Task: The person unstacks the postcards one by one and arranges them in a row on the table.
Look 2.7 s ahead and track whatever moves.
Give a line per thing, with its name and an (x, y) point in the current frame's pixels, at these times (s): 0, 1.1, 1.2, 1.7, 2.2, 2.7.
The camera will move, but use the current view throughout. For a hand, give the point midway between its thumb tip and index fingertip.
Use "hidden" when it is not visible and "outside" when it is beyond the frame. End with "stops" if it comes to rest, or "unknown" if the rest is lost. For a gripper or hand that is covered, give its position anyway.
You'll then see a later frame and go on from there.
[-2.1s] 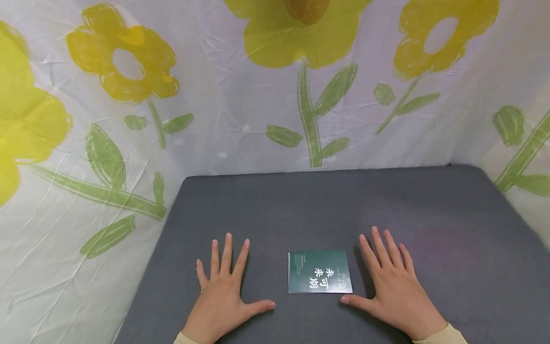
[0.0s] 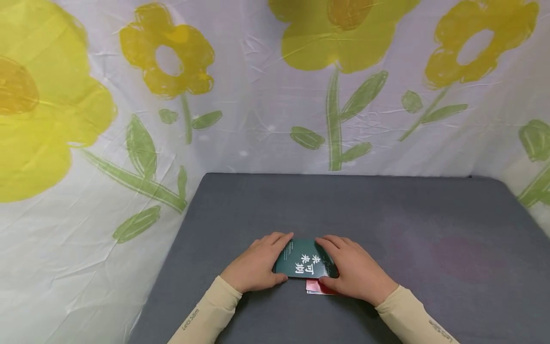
green postcard with large white calligraphy: (304, 259) (232, 234) stops
left hand: (286, 254) (218, 231) (217, 230) (215, 229) stops
right hand: (312, 258) (241, 233) (242, 232) (239, 231) (241, 229) (263, 230)

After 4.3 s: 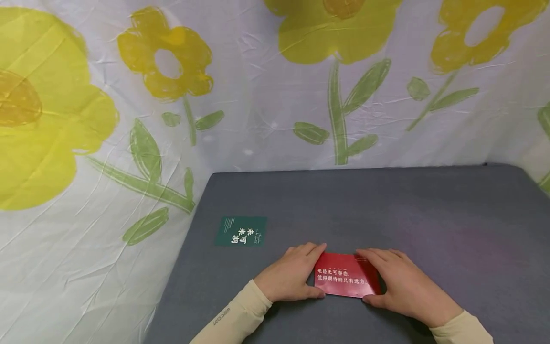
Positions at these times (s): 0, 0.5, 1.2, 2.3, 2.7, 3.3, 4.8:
red postcard with white text: (346, 275) (325, 258) (289, 234) (287, 232) (286, 230) (300, 230) (300, 230)
left hand: (320, 268) (300, 251) (270, 231) (269, 229) (271, 228) (323, 263) (323, 274)
right hand: (352, 275) (334, 258) (299, 236) (298, 233) (298, 231) (346, 268) (356, 276)

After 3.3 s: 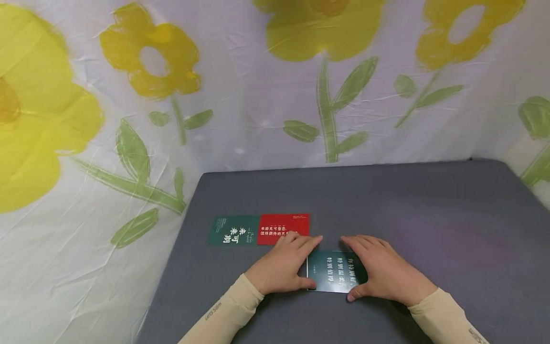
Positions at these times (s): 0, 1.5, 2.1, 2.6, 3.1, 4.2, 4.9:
teal postcard with three text columns: (335, 271) (341, 277) (346, 252) (346, 236) (344, 230) (343, 228) (353, 226)
left hand: (314, 261) (315, 271) (316, 244) (316, 230) (315, 226) (314, 226) (317, 249)
right hand: (337, 264) (347, 272) (349, 246) (346, 232) (344, 227) (344, 228) (353, 250)

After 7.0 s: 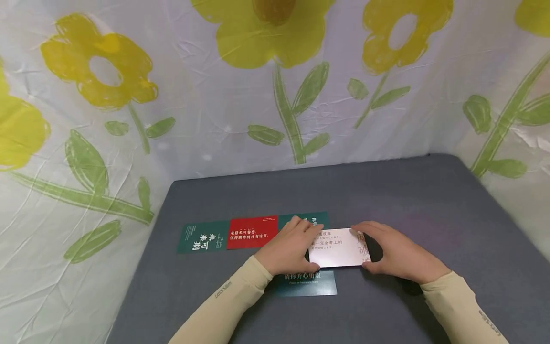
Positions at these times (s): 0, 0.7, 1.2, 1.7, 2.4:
pale pink postcard: (339, 247) (356, 225) stops
left hand: (315, 247) (336, 224) (336, 224) (335, 224) (295, 240)
right hand: (351, 246) (368, 223) (369, 224) (369, 224) (349, 225)

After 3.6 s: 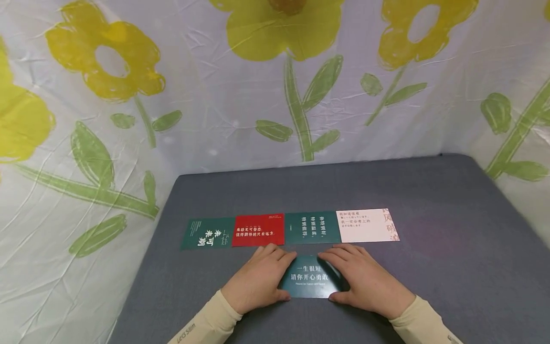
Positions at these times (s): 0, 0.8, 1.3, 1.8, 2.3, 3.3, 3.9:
teal postcard with two horizontal text lines: (309, 276) (310, 276) (311, 276) (311, 276) (314, 275) (394, 234) (420, 223)
left hand: (288, 275) (291, 277) (292, 276) (293, 275) (296, 274) (373, 231) (401, 220)
right hand: (318, 275) (319, 276) (320, 276) (319, 275) (321, 274) (399, 234) (424, 222)

